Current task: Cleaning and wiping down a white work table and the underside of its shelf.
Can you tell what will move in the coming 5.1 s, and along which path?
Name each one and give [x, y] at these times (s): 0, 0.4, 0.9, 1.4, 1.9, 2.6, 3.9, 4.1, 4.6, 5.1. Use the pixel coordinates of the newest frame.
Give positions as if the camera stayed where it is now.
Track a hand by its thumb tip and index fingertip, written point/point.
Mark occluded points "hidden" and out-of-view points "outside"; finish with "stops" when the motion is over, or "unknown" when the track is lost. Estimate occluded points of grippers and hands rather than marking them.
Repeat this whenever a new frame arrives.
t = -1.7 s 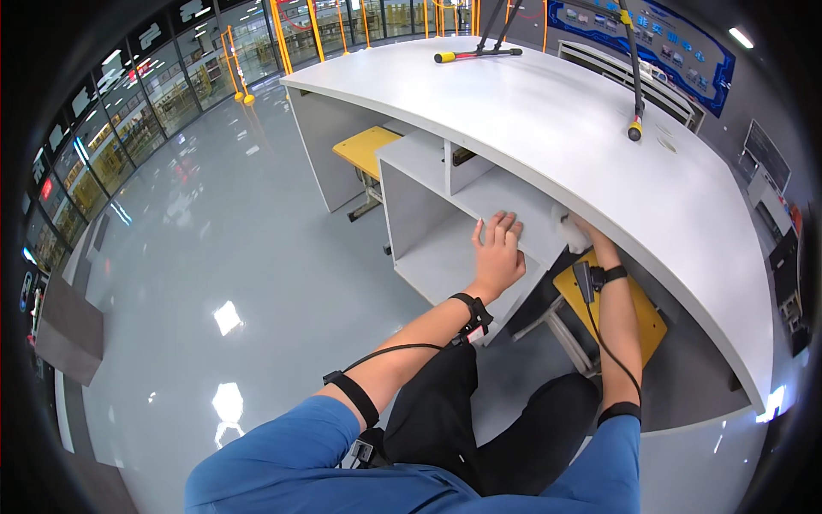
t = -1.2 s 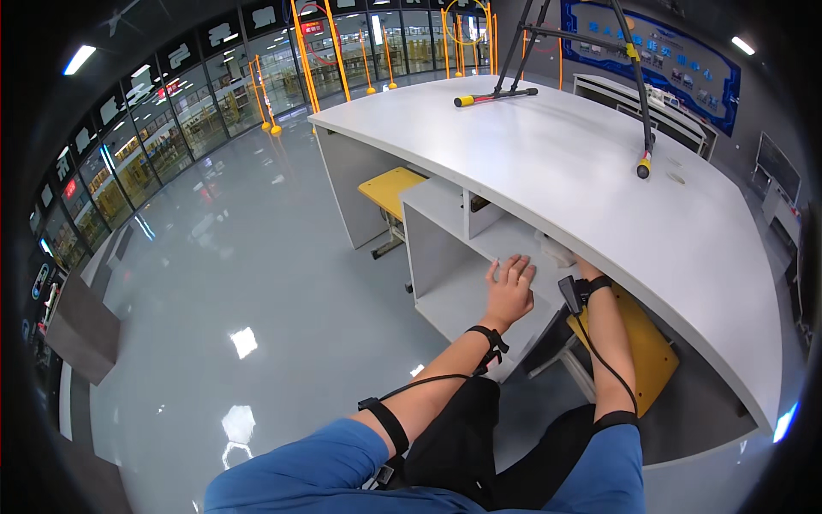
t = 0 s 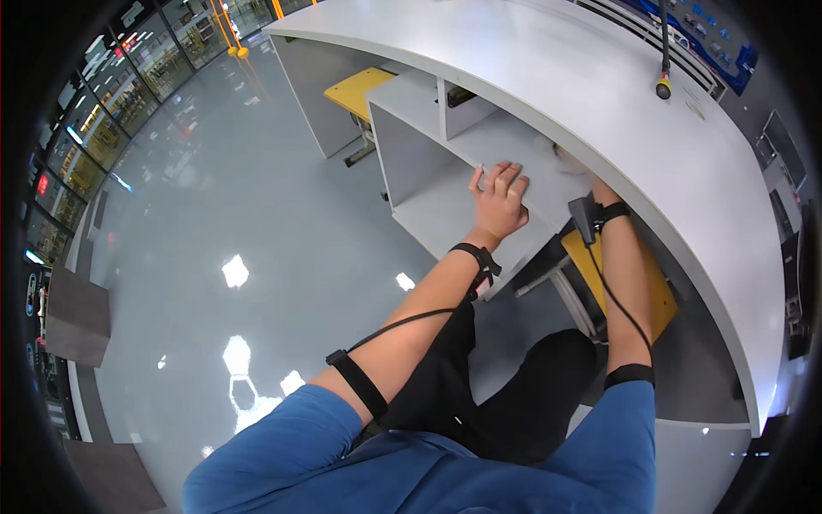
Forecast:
light grey cleaning cloth: [566, 158] [542, 165] [544, 157] [534, 179] [523, 168] [549, 166] [516, 141] [528, 151] [508, 184] [519, 183]
left hand: [516, 200]/[523, 179] [511, 201]/[520, 177] [498, 204]/[524, 179] [509, 202]/[514, 180] [506, 204]/[508, 169] [571, 142]/[571, 132] [549, 136]/[548, 116] [548, 137]/[545, 114] [511, 195]/[511, 162] [505, 197]/[516, 177]
right hand: [565, 141]/[577, 128] [537, 143]/[546, 138] [543, 134]/[554, 125] [532, 152]/[542, 140] [539, 135]/[553, 128] [566, 151]/[566, 149] [557, 154]/[564, 144] [555, 150]/[564, 140] [554, 150]/[564, 153] [560, 153]/[566, 148]

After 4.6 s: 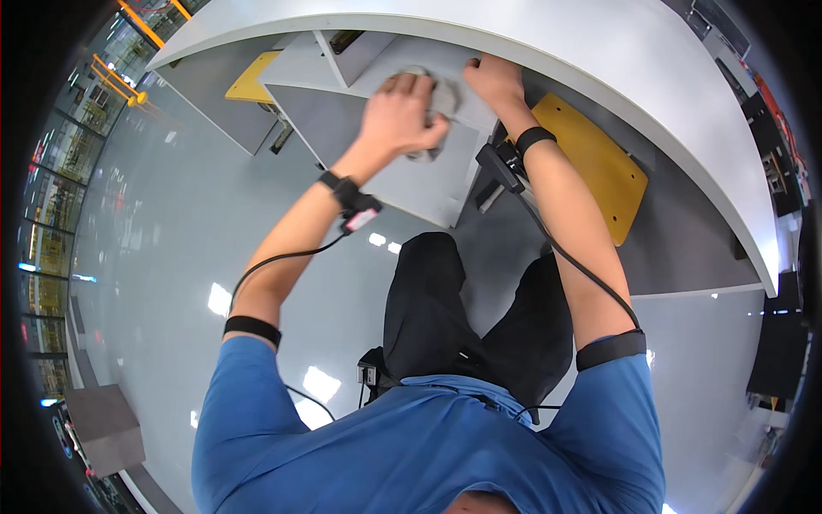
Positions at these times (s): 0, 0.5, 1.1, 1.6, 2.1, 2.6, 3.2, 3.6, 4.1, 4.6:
light grey cleaning cloth: [430, 105] [441, 100] [463, 110] [455, 127] [471, 158] [464, 160] [465, 148] [457, 177] [467, 156] [472, 157]
left hand: [437, 115]/[426, 83] [431, 119]/[436, 95] [457, 122]/[455, 102] [496, 144]/[449, 120] [487, 169]/[459, 144] [443, 161]/[463, 153] [460, 139]/[462, 124] [467, 184]/[467, 170] [477, 179]/[476, 158] [479, 173]/[476, 153]

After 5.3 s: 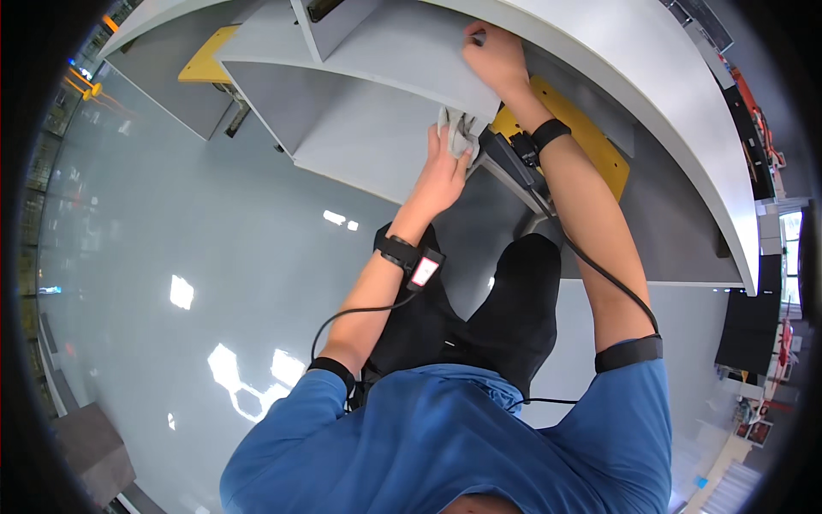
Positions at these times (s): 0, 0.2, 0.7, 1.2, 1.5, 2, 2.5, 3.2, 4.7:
light grey cleaning cloth: [459, 134] [456, 146] [438, 170] [464, 144] [464, 149] [452, 164] [456, 170] [463, 173] [425, 150]
left hand: [463, 156]/[456, 131] [466, 166]/[458, 136] [451, 185]/[434, 152] [478, 141]/[455, 117] [477, 147]/[457, 128] [468, 169]/[444, 144] [449, 187]/[442, 147] [467, 168]/[452, 140] [442, 168]/[438, 146]
right hand: [468, 41]/[470, 33] [476, 40]/[478, 31] [469, 40]/[470, 34] [471, 43]/[472, 37] [475, 44]/[476, 37] [474, 41]/[473, 35] [475, 38]/[475, 34] [471, 42]/[472, 37] [428, 34]/[435, 16]

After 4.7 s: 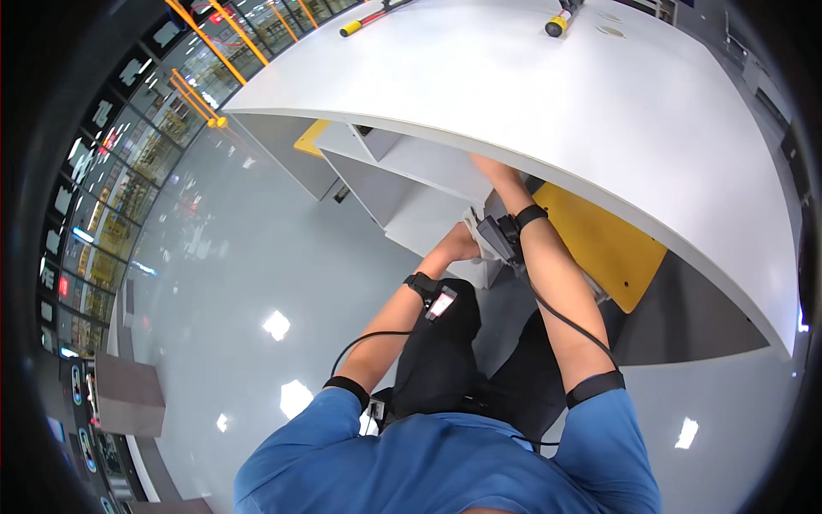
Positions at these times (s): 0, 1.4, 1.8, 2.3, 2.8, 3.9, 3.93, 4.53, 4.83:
light grey cleaning cloth: [477, 233] [404, 153] [454, 128] [425, 167] hidden [352, 156] [354, 160] [378, 178] [398, 220]
left hand: [489, 249]/[489, 229] [408, 161]/[422, 129] [463, 121]/[468, 104] [430, 165]/[441, 137] [417, 113]/[422, 106] [345, 160]/[352, 145] [346, 165]/[352, 148] [388, 187]/[376, 160] [406, 225]/[396, 209]
right hand: [462, 131]/[470, 113] [589, 186]/[590, 163] [591, 186]/[601, 169] [587, 190]/[599, 176] stops

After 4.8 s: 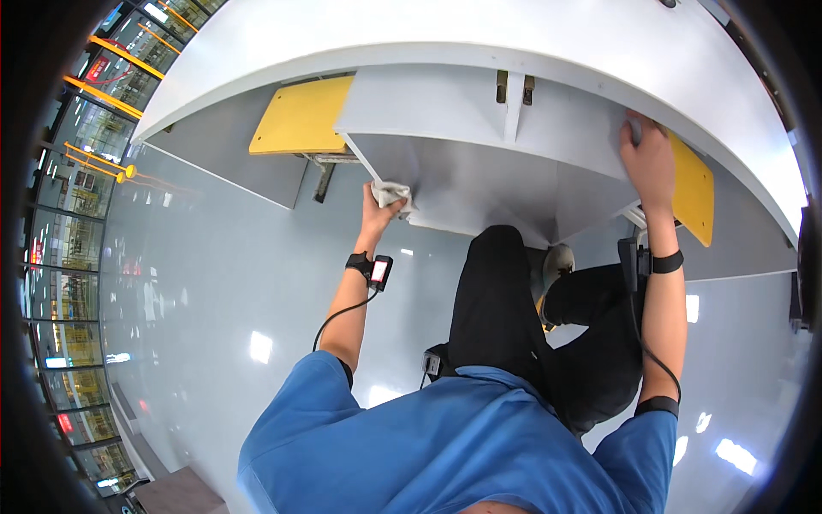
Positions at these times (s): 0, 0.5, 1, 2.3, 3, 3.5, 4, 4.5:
light grey cleaning cloth: [392, 195] [380, 172] [396, 201] [356, 141] [348, 121] [347, 120] [349, 85] [451, 82]
left hand: [405, 198]/[385, 183] [394, 173]/[369, 157] [408, 207]/[384, 192] [341, 133]/[329, 115] [343, 110]/[327, 99] [345, 105]/[326, 98] [338, 56]/[343, 57] [481, 75]/[480, 54]

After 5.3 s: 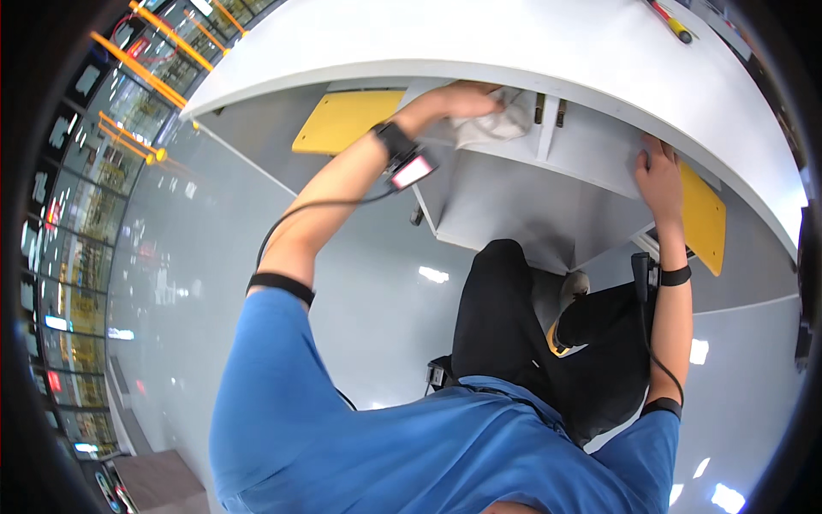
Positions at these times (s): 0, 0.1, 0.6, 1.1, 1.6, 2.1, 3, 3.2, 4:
light grey cleaning cloth: [493, 118] [501, 113] [507, 147] [422, 98] [420, 121] [439, 117] [465, 142] [478, 132] hidden
left hand: [507, 110]/[511, 83] [518, 101]/[519, 85] [517, 139]/[527, 109] [426, 88]/[426, 76] [421, 108]/[409, 89] [433, 111]/[420, 88] [454, 140]/[441, 122] [471, 140]/[456, 121] [450, 54]/[464, 55]
right hand: [645, 154]/[647, 137] [641, 154]/[644, 136] [647, 155]/[660, 142] [636, 148]/[651, 136] [644, 148]/[657, 136] [643, 155]/[654, 140] [672, 179]/[684, 172] [687, 181]/[696, 175] [703, 197]/[718, 191]

